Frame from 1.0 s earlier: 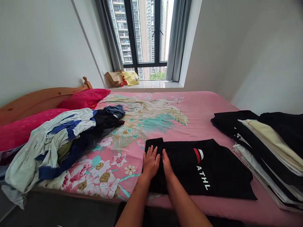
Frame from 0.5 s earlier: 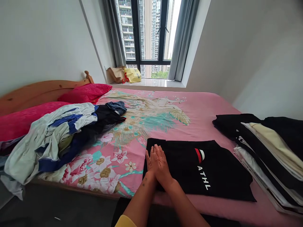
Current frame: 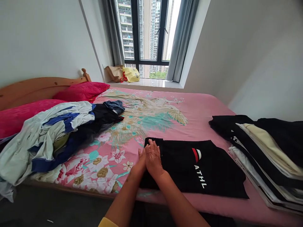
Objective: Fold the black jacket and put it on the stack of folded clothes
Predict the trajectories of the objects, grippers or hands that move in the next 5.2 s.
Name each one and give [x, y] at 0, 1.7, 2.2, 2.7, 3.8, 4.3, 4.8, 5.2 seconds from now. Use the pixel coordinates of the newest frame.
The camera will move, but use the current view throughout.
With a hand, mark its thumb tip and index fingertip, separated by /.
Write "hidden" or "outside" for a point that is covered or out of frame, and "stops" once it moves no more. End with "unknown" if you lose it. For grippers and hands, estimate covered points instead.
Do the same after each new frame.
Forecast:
black collared jacket: [188, 167] [216, 160] [216, 160] [219, 160] [216, 160] [214, 158] [190, 172] [192, 171]
left hand: [153, 151]/[155, 144] [230, 161]/[222, 149] [228, 160]/[221, 148] [230, 164]/[219, 150] [233, 179]/[236, 166] [195, 145]/[192, 141] [169, 176]/[160, 165] [181, 172]/[181, 160]

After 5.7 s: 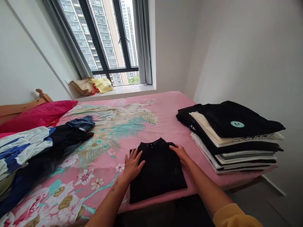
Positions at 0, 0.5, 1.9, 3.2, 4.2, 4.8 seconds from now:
left hand: [142, 160]/[141, 151] [134, 149]/[134, 152] [136, 185]/[131, 195] [132, 165]/[132, 175] [147, 162]/[145, 153] [151, 156]/[152, 147]

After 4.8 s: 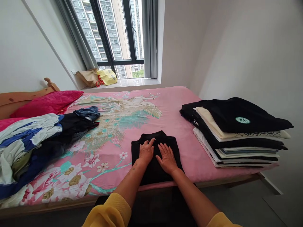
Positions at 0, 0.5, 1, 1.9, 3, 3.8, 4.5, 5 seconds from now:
left hand: [153, 146]/[154, 138] [152, 149]/[154, 141] [155, 145]/[153, 140] [153, 145]/[154, 142] [155, 140]/[155, 140] [155, 142]/[151, 140] [147, 148]/[142, 139] [143, 141]/[148, 136]
right hand: [157, 155]/[158, 145] [157, 155]/[158, 145] [157, 155]/[158, 146] [157, 155]/[158, 146] [158, 155]/[159, 145] [158, 154]/[159, 145] [157, 155]/[158, 145] [159, 147]/[156, 140]

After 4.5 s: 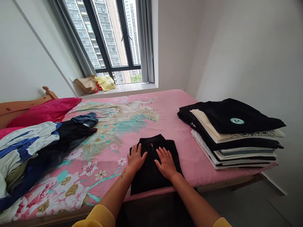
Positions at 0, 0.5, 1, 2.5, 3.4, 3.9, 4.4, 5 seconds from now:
left hand: [146, 153]/[141, 144] [141, 146]/[147, 141] [142, 144]/[145, 143] [154, 144]/[154, 146] [142, 140]/[142, 142] [139, 141]/[143, 141] [142, 142]/[142, 143] [141, 143]/[144, 144]
right hand: [156, 160]/[157, 150] [158, 152]/[154, 145] [162, 142]/[158, 138] [160, 139]/[161, 139] [153, 150]/[151, 146] [149, 146]/[150, 146] [151, 146]/[150, 147] [152, 148]/[150, 147]

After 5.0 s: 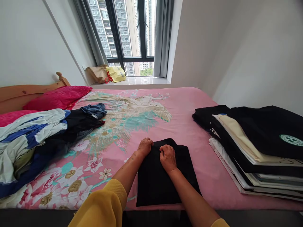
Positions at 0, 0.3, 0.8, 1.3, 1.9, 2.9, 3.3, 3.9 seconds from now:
left hand: [150, 144]/[154, 145] [153, 149]/[154, 146] [158, 156]/[153, 146] [158, 156]/[152, 146] [158, 157]/[152, 144] [163, 149]/[163, 150] [162, 151]/[166, 149] [153, 152]/[155, 144]
right hand: [163, 152]/[160, 150] [164, 152]/[160, 150] [161, 155]/[157, 148] [154, 158]/[156, 150] [172, 151]/[171, 143] [175, 141]/[171, 140] [175, 141]/[172, 140] [181, 157]/[179, 148]

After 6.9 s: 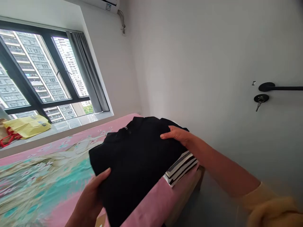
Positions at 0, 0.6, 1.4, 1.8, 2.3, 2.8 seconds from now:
black collared jacket: [135, 158] [164, 131] [165, 127] [165, 130] [165, 129] [169, 136]
left hand: [113, 173]/[116, 166] [154, 134]/[152, 133] [160, 136]/[155, 134] [159, 138]/[153, 137] [142, 128]/[140, 127] [160, 123]/[158, 126]
right hand: [161, 138]/[157, 134] [178, 125]/[177, 124] [178, 117]/[178, 115] [182, 123]/[182, 125] [173, 116]/[172, 113] [167, 137]/[164, 128]

